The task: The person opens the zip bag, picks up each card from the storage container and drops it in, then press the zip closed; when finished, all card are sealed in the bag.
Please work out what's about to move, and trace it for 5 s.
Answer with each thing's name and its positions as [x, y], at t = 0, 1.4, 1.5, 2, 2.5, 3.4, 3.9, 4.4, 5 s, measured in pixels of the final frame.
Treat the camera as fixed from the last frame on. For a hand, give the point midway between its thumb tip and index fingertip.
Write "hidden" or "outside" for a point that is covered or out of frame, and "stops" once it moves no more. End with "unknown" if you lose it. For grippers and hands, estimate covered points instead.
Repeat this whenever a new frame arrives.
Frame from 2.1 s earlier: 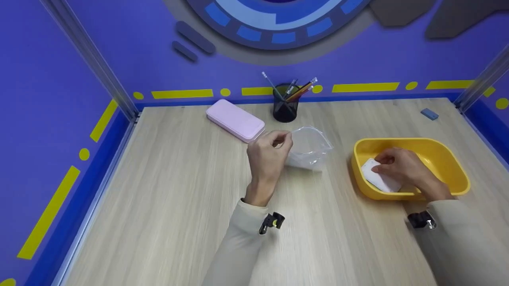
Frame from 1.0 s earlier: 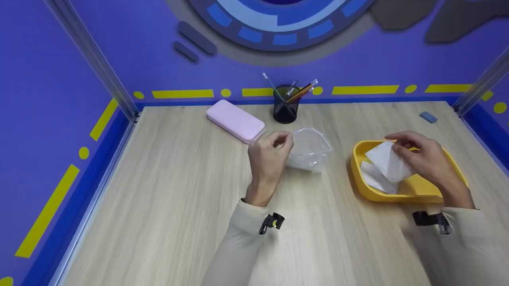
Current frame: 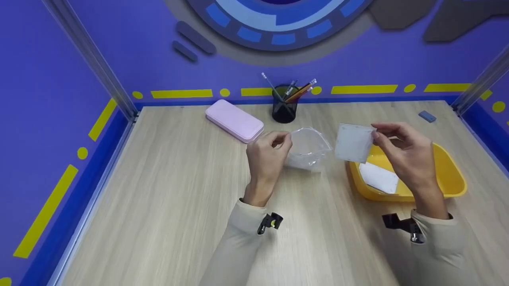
white square card: [354, 143] [323, 133] [324, 133] [312, 145] [310, 148] hidden hidden hidden hidden
right hand: [377, 134] [354, 145] [355, 144] [337, 150] [331, 152] [353, 146] [372, 151] [370, 160] [368, 171]

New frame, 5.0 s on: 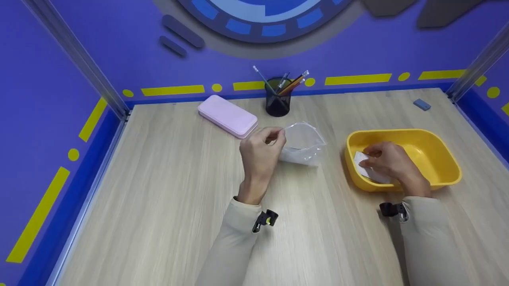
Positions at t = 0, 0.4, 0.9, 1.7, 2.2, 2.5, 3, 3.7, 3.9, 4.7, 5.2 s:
white square card: [371, 169] [372, 169] [376, 165] [377, 149] [374, 133] [370, 128] [355, 120] [331, 124] [323, 127] [307, 138] [304, 140]
right hand: [363, 162] [365, 163] [371, 154] [386, 135] [393, 126] [392, 123] [386, 123] [366, 131] [358, 134] [334, 143] [327, 144]

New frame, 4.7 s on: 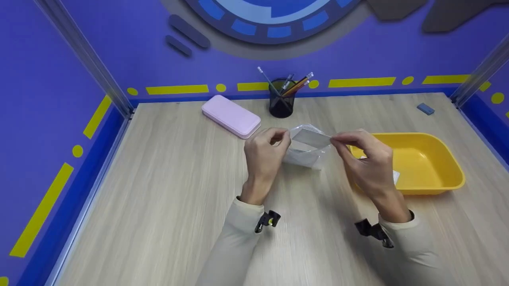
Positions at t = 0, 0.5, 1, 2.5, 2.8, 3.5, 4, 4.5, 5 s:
right hand: [337, 145] [331, 146] [331, 147] [362, 143] [367, 147] [369, 154] [368, 163] [368, 167] [371, 163]

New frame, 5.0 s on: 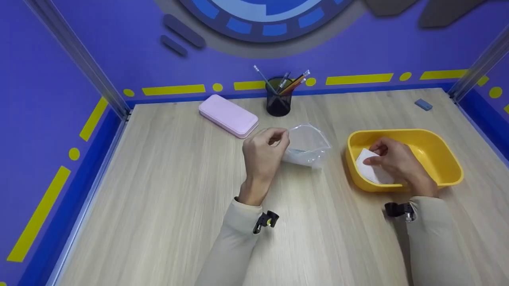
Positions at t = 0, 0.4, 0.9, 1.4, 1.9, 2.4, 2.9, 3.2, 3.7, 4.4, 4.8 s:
white square card: [375, 167] [377, 164] [381, 159] [381, 147] [378, 134] [372, 125] [359, 117] [351, 119] [331, 126] [319, 134] [313, 138]
right hand: [370, 160] [373, 154] [381, 141] [390, 132] [395, 125] [397, 122] [391, 122] [383, 126] [367, 131] [348, 140] [337, 142]

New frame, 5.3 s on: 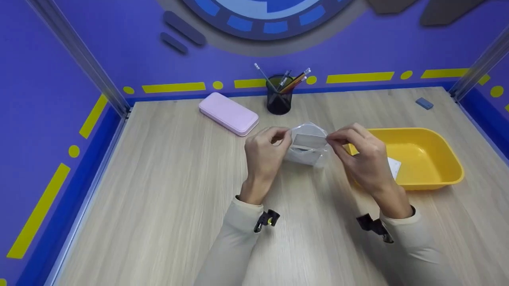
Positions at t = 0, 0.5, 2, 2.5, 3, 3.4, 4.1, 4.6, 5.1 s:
white square card: [378, 165] [378, 165] [378, 165] [378, 165] [375, 166] [376, 166] [381, 162] [380, 155] [377, 140]
right hand: [332, 144] [332, 146] [368, 146] [371, 154] [370, 159] [371, 158] [374, 151] [381, 139] [387, 128]

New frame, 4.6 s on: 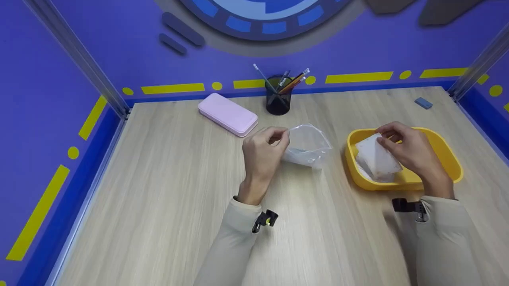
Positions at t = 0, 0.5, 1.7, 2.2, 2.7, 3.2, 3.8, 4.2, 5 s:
white square card: [379, 155] [375, 140] [357, 126] [345, 121] [331, 127] [320, 133] [312, 138] [310, 142] hidden
right hand: [380, 139] [386, 128] [383, 124] [376, 128] [366, 133] [349, 139] [336, 143] [332, 146] [332, 148]

